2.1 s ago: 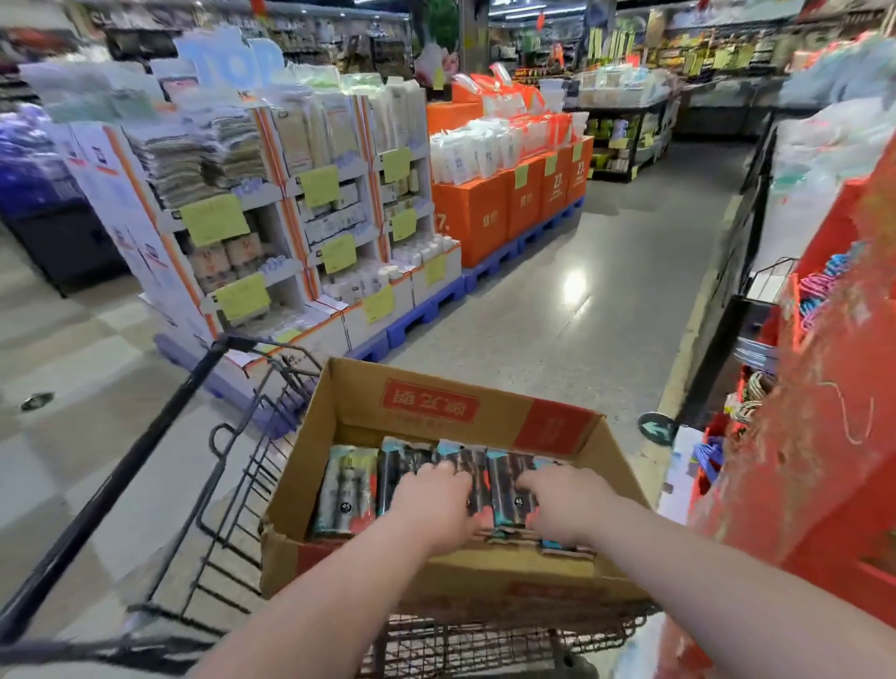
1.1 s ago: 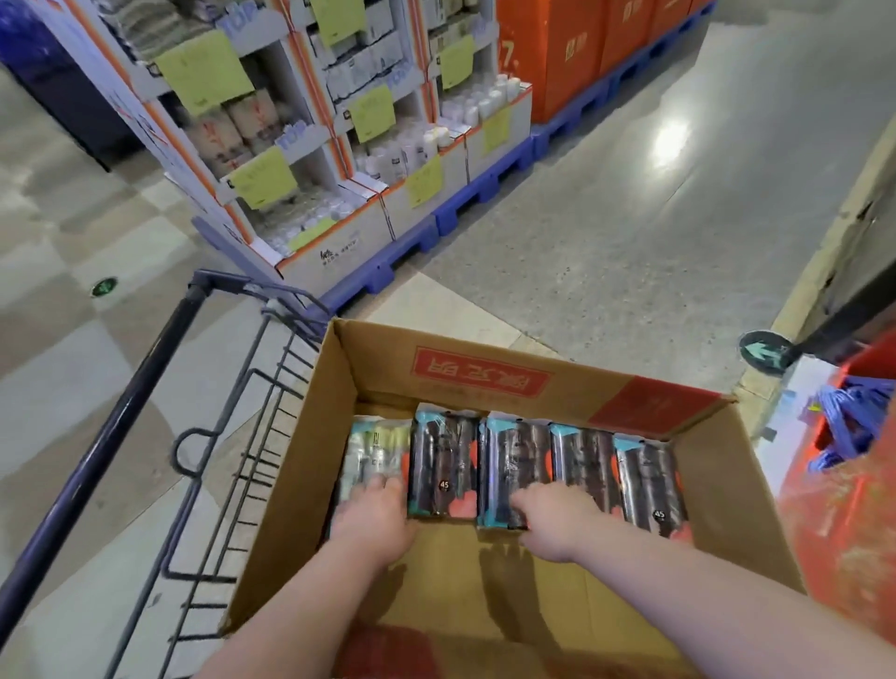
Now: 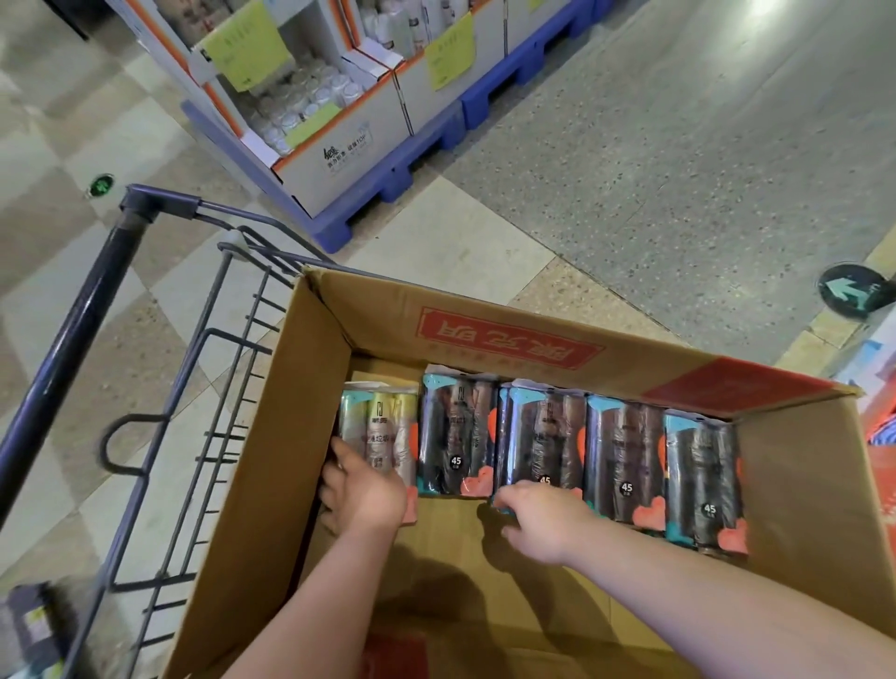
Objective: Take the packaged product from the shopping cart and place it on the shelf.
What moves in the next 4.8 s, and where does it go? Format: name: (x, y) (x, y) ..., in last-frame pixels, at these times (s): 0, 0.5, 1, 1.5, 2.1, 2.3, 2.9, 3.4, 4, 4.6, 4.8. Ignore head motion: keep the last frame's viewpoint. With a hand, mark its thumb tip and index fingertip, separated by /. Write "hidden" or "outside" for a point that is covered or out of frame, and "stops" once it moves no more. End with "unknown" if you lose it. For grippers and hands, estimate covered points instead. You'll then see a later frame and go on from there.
light grey pack of trash bag rolls: (379, 448) (376, 464) (464, 466) (561, 479) (588, 486) (584, 491) (596, 527) outside outside hidden hidden
black pack of trash bag rolls: (458, 433) (458, 433) (455, 432) (452, 431) (452, 435) (453, 442) (468, 495) (542, 608) outside hidden hidden
left hand: (391, 462)/(328, 437) (374, 479)/(346, 461) (446, 488)/(425, 453) (475, 454)/(449, 434) (452, 431)/(421, 441) (451, 443)/(428, 442) (457, 499)/(432, 491) (520, 644)/(500, 587) outside unknown
right hand: (503, 524)/(494, 500) (499, 536)/(492, 516) (502, 456)/(507, 454) (568, 469)/(594, 451) (601, 475)/(623, 458) (595, 479)/(619, 462) (609, 541)/(625, 515) outside unknown

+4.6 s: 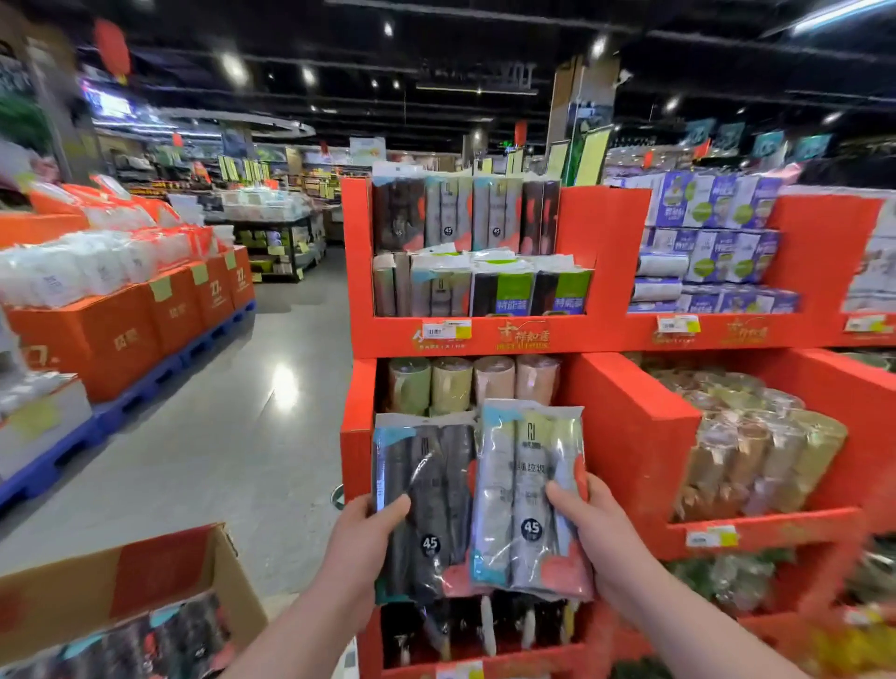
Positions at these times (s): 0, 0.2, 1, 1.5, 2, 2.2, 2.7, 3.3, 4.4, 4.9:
light grey pack of trash bag rolls: (529, 498) (566, 472) (579, 323) (571, 289) (574, 266) (568, 256) (510, 222) (406, 209) (403, 215) (400, 237)
black pack of trash bag rolls: (424, 507) (476, 476) (494, 280) (492, 223) (519, 223) (519, 233) hidden hidden hidden (519, 205)
left hand: (408, 500)/(407, 498) (450, 471)/(445, 466) (487, 290)/(477, 286) (483, 235)/(464, 215) (494, 225)/(488, 215) (494, 224)/(493, 218) (508, 213)/(503, 208) (416, 205)/(401, 183) (420, 230)/(390, 203) (421, 250)/(389, 219)
right hand: (537, 480)/(546, 466) (582, 449)/(585, 432) (586, 307)/(589, 297) (575, 272)/(577, 264) (581, 249)/(585, 241) (577, 239)/(582, 231) (519, 205)/(522, 200) (412, 172)/(429, 144) (390, 180)/(398, 149) (392, 223)/(393, 183)

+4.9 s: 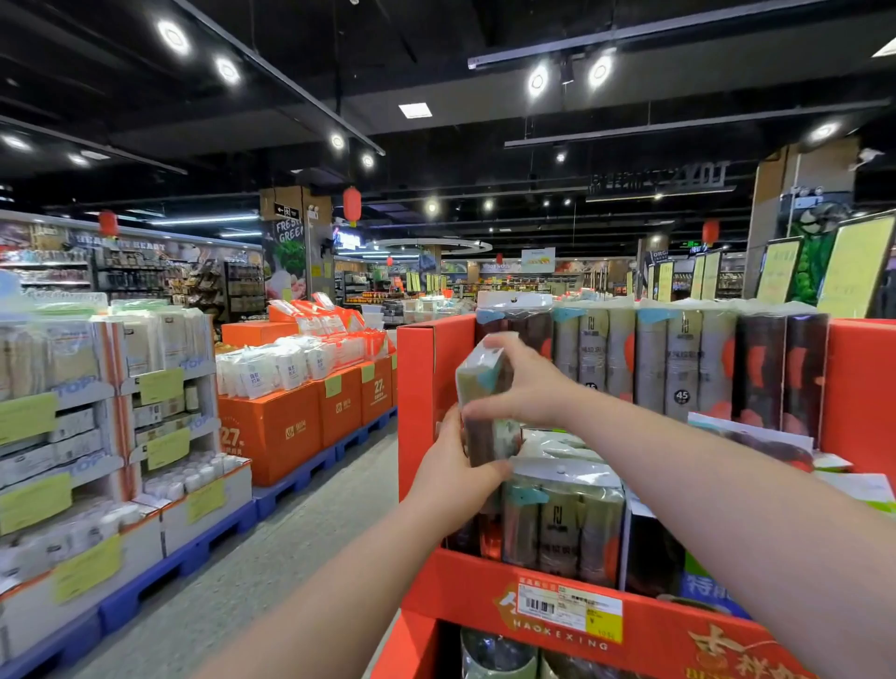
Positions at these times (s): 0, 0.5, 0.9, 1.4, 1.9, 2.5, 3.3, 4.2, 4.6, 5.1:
light grey pack of trash bag rolls: (489, 417) (487, 501) (481, 512) (506, 501) (506, 501) (506, 501) (506, 501) (506, 501) (506, 501) hidden
black pack of trash bag rolls: (753, 442) (753, 442) (753, 442) (769, 476) (857, 467) outside outside outside hidden hidden
left hand: (510, 457)/(467, 393) (497, 459)/(488, 414) (483, 469)/(503, 438) (624, 467)/(593, 417) (743, 516)/(705, 470) (731, 513)/(695, 493) (739, 509)/(694, 479) outside/(422, 621) outside unknown
right hand: (462, 408)/(481, 338) (484, 460)/(479, 451) (481, 458)/(479, 460) (638, 506)/(656, 468) (777, 508)/(757, 446) (782, 495)/(768, 438) (793, 490)/(784, 432) outside/(494, 612) outside outside

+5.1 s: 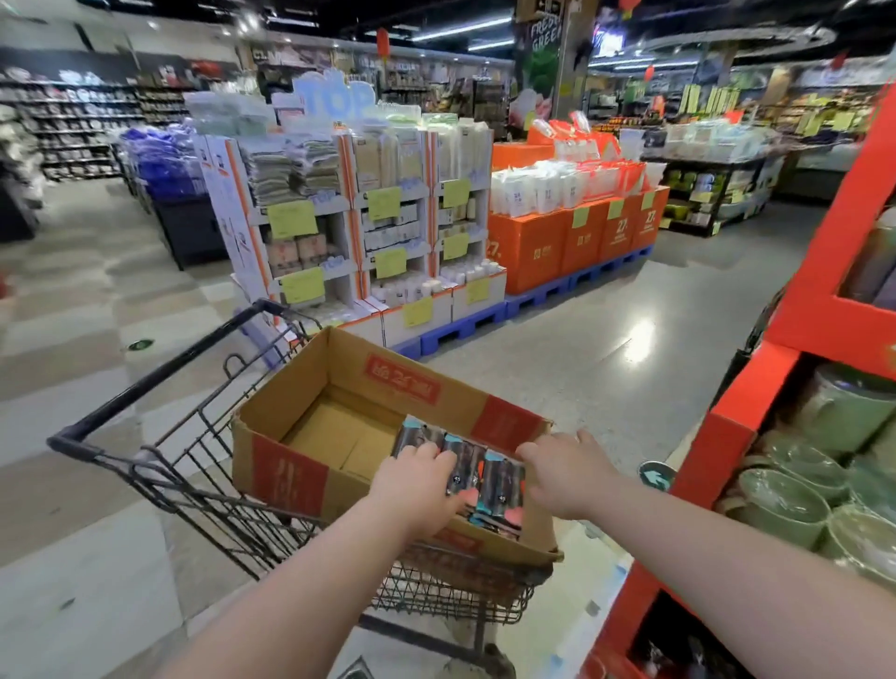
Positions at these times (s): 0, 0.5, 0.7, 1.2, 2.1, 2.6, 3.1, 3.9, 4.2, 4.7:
black pack of trash bag rolls: (417, 442) (417, 442) (417, 442) (417, 442) (408, 468) (395, 470) (396, 473) (428, 459) (451, 447) (518, 489)
black pack of trash bag rolls: (463, 469) (463, 469) (463, 469) (463, 469) (452, 469) (441, 473) (442, 487) (474, 453) (500, 448) (590, 507)
left hand: (468, 488)/(453, 448) (440, 452)/(428, 431) (446, 453)/(434, 431) (421, 444)/(412, 430) (411, 462)/(386, 460) (389, 466)/(376, 463) (393, 469)/(382, 469) (422, 448)/(416, 453) (448, 426)/(433, 435) (506, 473)/(496, 471)
right hand: (528, 476)/(518, 459) (486, 454)/(488, 448) (489, 448)/(490, 444) (480, 456)/(479, 452) (445, 478)/(466, 465) (432, 483)/(448, 475) (440, 492)/(457, 498) (478, 457)/(491, 456) (502, 448)/(519, 452) (593, 518)/(617, 519)

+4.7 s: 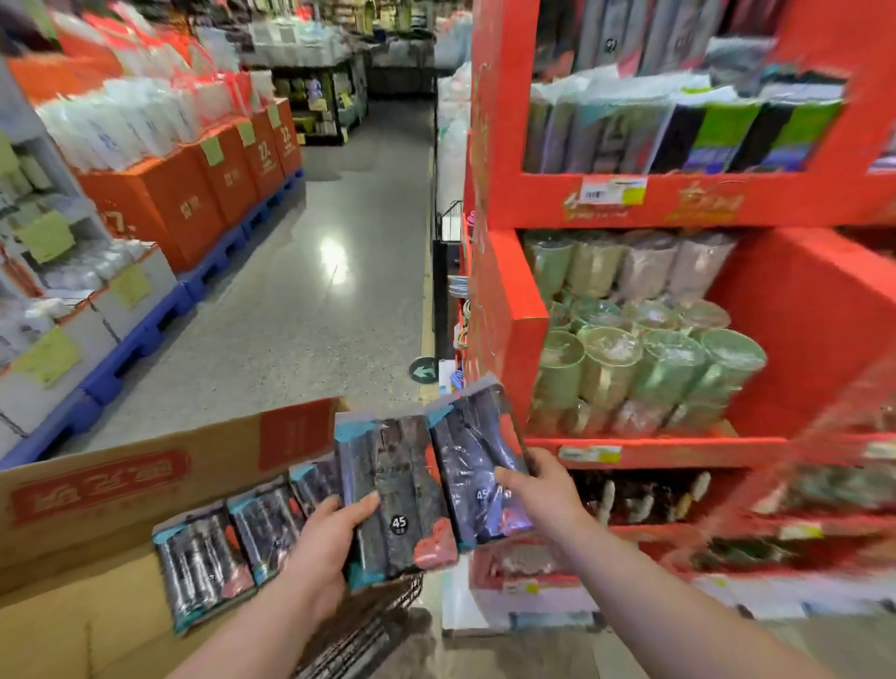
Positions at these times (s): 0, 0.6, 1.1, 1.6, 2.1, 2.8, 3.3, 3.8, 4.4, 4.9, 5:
black pack of trash bag rolls: (396, 494) (618, 454) (716, 322) (685, 185) (656, 99) (648, 43) (658, 39) (667, 41) (769, 1) (813, 23) (807, 23)
black pack of trash bag rolls: (480, 462) (762, 449) (881, 322) (817, 170) (783, 55) (737, 57) (730, 59) (723, 59) (731, 53) stops
left hand: (382, 495)/(360, 493) (607, 462)/(593, 451) (715, 316)/(685, 316) (678, 174)/(667, 179) (648, 89)/(645, 89) (640, 32)/(636, 34) (653, 32)/(643, 36) (660, 30)/(658, 32) outside (772, 75)/(739, 50) (765, 75)/(739, 47)
right hand: (495, 473)/(506, 454) (793, 453)/(796, 430) outside (828, 176)/(825, 183) (798, 59)/(791, 70) (742, 16)/outside (706, 101)/(698, 52) (702, 82)/(695, 49) (761, 110)/(773, 10) (816, 47)/outside (820, 43)/(813, 1)

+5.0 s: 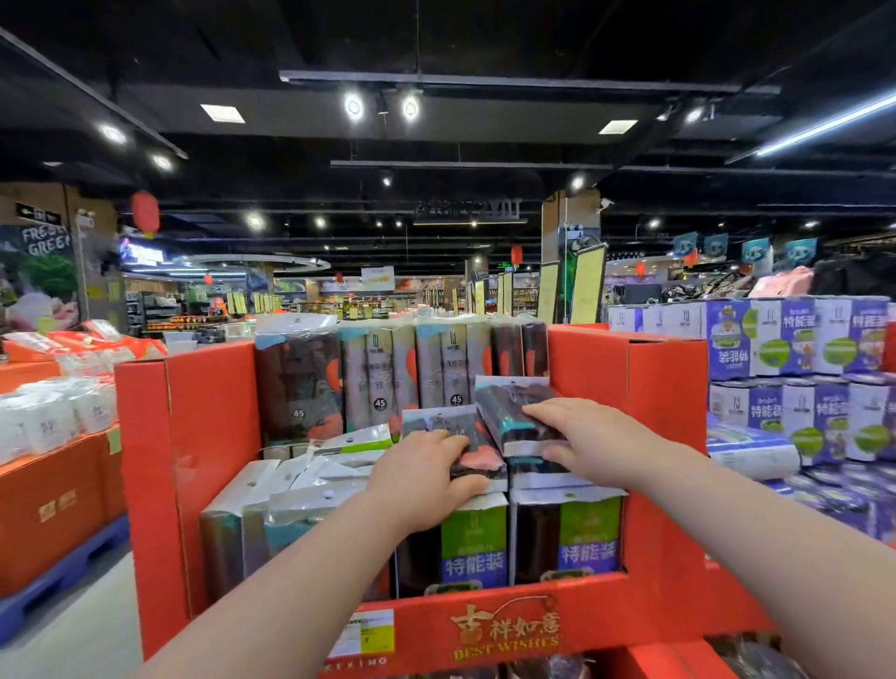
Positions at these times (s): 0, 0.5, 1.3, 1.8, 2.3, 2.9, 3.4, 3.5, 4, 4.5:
black pack of trash bag rolls: (521, 413) (521, 411) (557, 413) (557, 413) hidden hidden hidden hidden hidden hidden
left hand: (486, 473)/(466, 433) (483, 466)/(468, 426) (464, 500)/(437, 457) outside/(329, 678) outside unknown
right hand: (532, 440)/(517, 396) (530, 448)/(523, 401) (524, 507)/(499, 461) outside/(394, 629) outside unknown

